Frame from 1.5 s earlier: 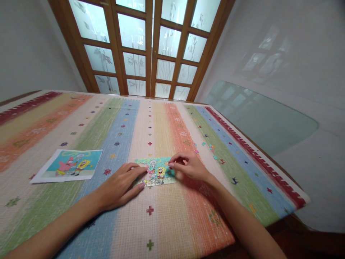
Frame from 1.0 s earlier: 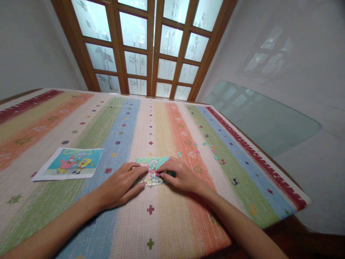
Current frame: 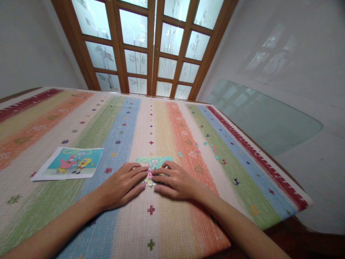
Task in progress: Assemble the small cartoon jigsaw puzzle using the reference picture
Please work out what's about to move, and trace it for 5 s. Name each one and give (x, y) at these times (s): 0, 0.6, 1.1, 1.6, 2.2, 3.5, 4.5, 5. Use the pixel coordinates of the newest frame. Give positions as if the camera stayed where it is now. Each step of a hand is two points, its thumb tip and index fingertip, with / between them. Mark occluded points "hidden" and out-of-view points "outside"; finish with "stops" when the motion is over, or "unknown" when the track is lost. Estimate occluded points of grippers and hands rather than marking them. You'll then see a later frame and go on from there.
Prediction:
teal and pink puzzle piece: (197, 144) (197, 144) (197, 144) (197, 144) (197, 144) (198, 146) (159, 173) (150, 179)
left hand: (143, 185)/(151, 176) (143, 191)/(152, 178) (144, 192)/(152, 178) (143, 191)/(152, 178) (144, 199)/(153, 181) (143, 195)/(152, 181) (144, 184)/(151, 176) (147, 183)/(151, 178)
right hand: (155, 190)/(150, 184) (153, 190)/(150, 184) (152, 194)/(151, 184) (152, 193)/(150, 183) (154, 189)/(148, 180) (199, 147)/(197, 147) (160, 173)/(157, 169) (150, 183)/(148, 180)

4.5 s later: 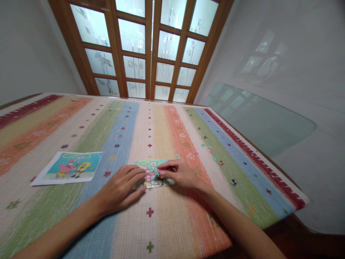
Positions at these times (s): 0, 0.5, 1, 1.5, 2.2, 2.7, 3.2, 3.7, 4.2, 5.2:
teal and pink puzzle piece: (157, 175) (148, 181) (142, 176) (140, 173) (141, 173) (140, 173) hidden hidden hidden hidden
left hand: (143, 186)/(149, 178) (146, 185)/(149, 180) (138, 179)/(142, 174) (139, 176)/(141, 172) (139, 176)/(142, 172) (138, 179)/(144, 175) (138, 178)/(142, 173) (137, 180)/(142, 177) stops
right hand: (159, 175)/(155, 171) (148, 185)/(147, 182) (157, 177)/(154, 179) (156, 181)/(152, 184) (156, 181)/(152, 185) (156, 181)/(152, 185) (156, 181)/(152, 185) (156, 182)/(152, 185) (156, 182)/(153, 185) (197, 154)/(196, 154)

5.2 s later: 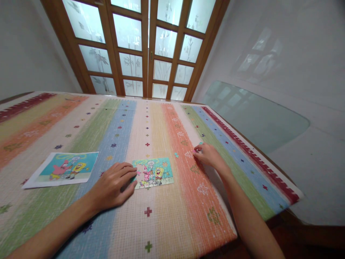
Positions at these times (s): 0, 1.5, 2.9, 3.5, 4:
pink patterned puzzle piece: (195, 153) (146, 176) (142, 178) (142, 176) (144, 174)
left hand: (135, 181)/(140, 176) (134, 181)/(140, 173) (133, 191)/(143, 184) stops
right hand: (195, 153)/(194, 152) (152, 178)/(150, 179) (149, 190)/(144, 181) (147, 194)/(144, 182) (181, 149)/(178, 147)

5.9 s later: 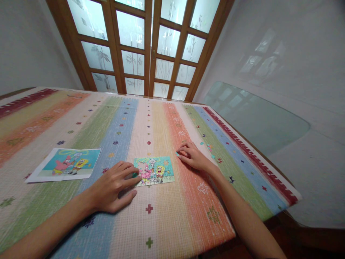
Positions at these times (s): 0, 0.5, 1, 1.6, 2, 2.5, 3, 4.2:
turquoise puzzle piece: (177, 154) (178, 154) (174, 158) (156, 172) (151, 177) (148, 178) (148, 178) (146, 173)
left hand: (134, 189)/(143, 183) (135, 189)/(143, 184) (137, 186)/(144, 182) (145, 179)/(146, 174) (145, 182)/(147, 178) (142, 179)/(149, 176) (142, 179)/(149, 173) (141, 176)/(144, 170)
right hand: (179, 156)/(176, 154) (179, 157)/(177, 155) (177, 156)/(176, 155) (157, 174)/(156, 172) (152, 181)/(151, 178) (151, 182)/(148, 180) (149, 183)/(148, 176) (154, 179)/(147, 176)

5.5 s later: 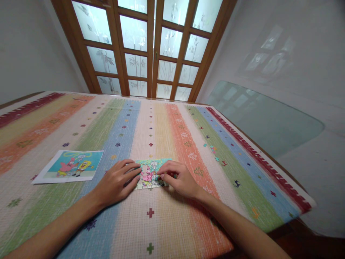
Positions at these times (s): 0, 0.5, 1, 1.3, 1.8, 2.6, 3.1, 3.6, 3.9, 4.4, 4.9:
teal patterned puzzle piece: (212, 147) (212, 147) (212, 147) (212, 147) (212, 147) (213, 147) (213, 146) (212, 148) (208, 142) (158, 172) (158, 172)
right hand: (161, 175)/(156, 177) (162, 175)/(157, 177) (163, 174)/(157, 176) (163, 179)/(156, 180) (163, 178)/(156, 179) (215, 148)/(211, 145) (214, 148)/(212, 147) (212, 149)/(212, 150) (208, 143)/(209, 142) (163, 173)/(158, 174) (165, 174)/(161, 176)

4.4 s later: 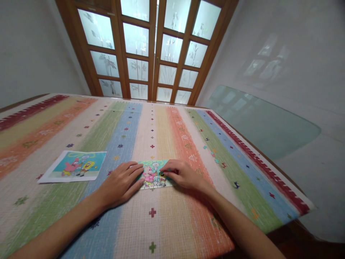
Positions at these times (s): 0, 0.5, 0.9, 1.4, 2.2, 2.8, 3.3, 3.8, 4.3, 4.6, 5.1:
teal patterned puzzle piece: (161, 172) (161, 172) (155, 171) (149, 170) (148, 169) hidden hidden hidden hidden hidden hidden
turquoise puzzle piece: (205, 147) (205, 147) (205, 147) (205, 147) (205, 147) (205, 147) (205, 147) (205, 147) (205, 147) (204, 148) (191, 148)
right hand: (164, 174)/(159, 175) (167, 175)/(162, 177) (160, 182)/(156, 177) (151, 188)/(148, 176) (152, 188)/(148, 177) (151, 189)/(148, 178) (150, 191)/(147, 175) (175, 158)/(172, 157) (206, 149)/(205, 148) (204, 148)/(204, 149) (192, 151)/(191, 148)

